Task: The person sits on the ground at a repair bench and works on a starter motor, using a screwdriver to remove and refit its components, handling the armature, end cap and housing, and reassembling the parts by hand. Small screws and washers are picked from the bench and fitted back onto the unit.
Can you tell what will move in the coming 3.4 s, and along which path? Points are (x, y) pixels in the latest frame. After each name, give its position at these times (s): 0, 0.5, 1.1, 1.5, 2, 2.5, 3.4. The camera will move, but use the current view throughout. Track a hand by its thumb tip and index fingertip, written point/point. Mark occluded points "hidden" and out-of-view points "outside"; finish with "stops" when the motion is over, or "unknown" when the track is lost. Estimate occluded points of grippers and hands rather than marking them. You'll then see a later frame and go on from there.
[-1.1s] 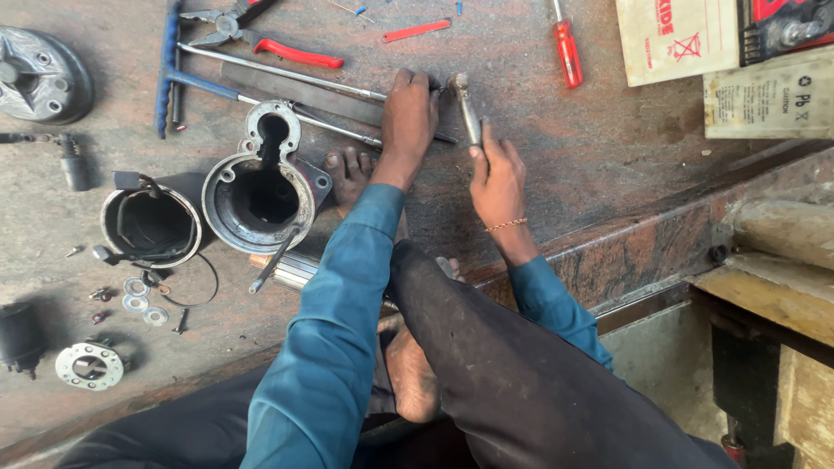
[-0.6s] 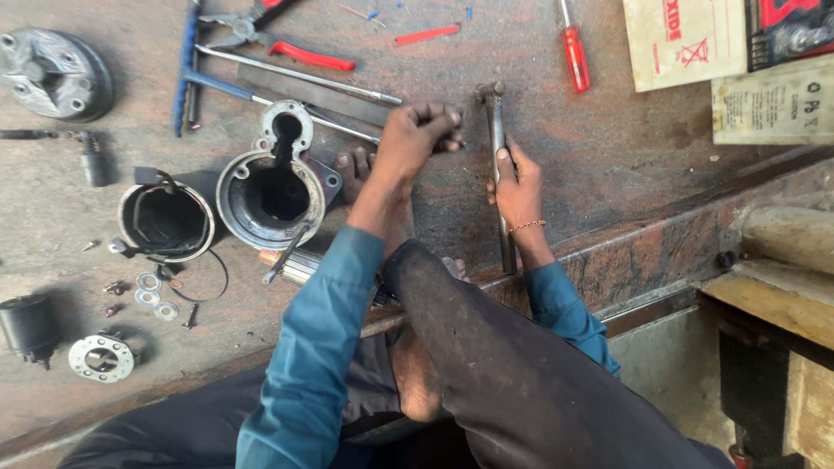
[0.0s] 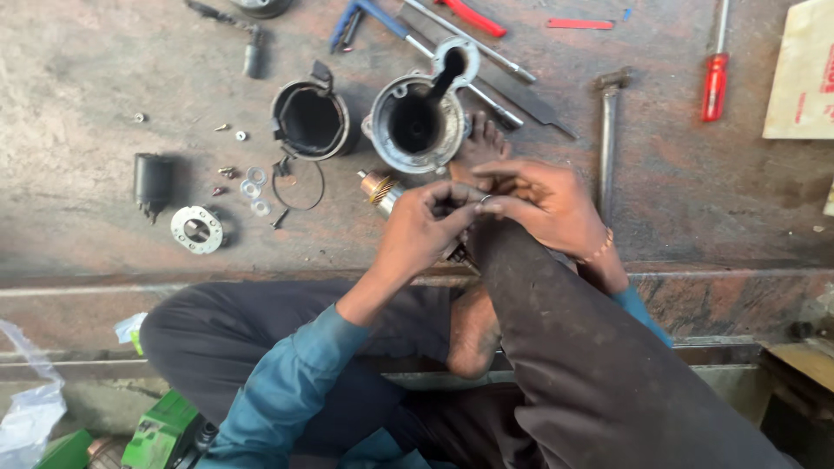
starter motor armature with pinion gear: (397, 201) (408, 203) (406, 202) (402, 201) (383, 212) (340, 197) (330, 178)
small metal retaining ring: (485, 199) (482, 191) (479, 182) (477, 176) (486, 180) (325, 263) (231, 206)
left hand: (481, 208)/(482, 204) (421, 252)/(423, 234) (426, 224)/(427, 206) (418, 225)/(423, 217) (383, 261)/(397, 211) (323, 252)/(296, 189) (293, 240)/(272, 176)
right hand: (504, 197)/(493, 174) (514, 161)/(507, 149) (470, 179)/(467, 171) (479, 180)/(474, 173) (487, 183)/(477, 172) (337, 263)/(326, 251) (242, 203)/(223, 202)

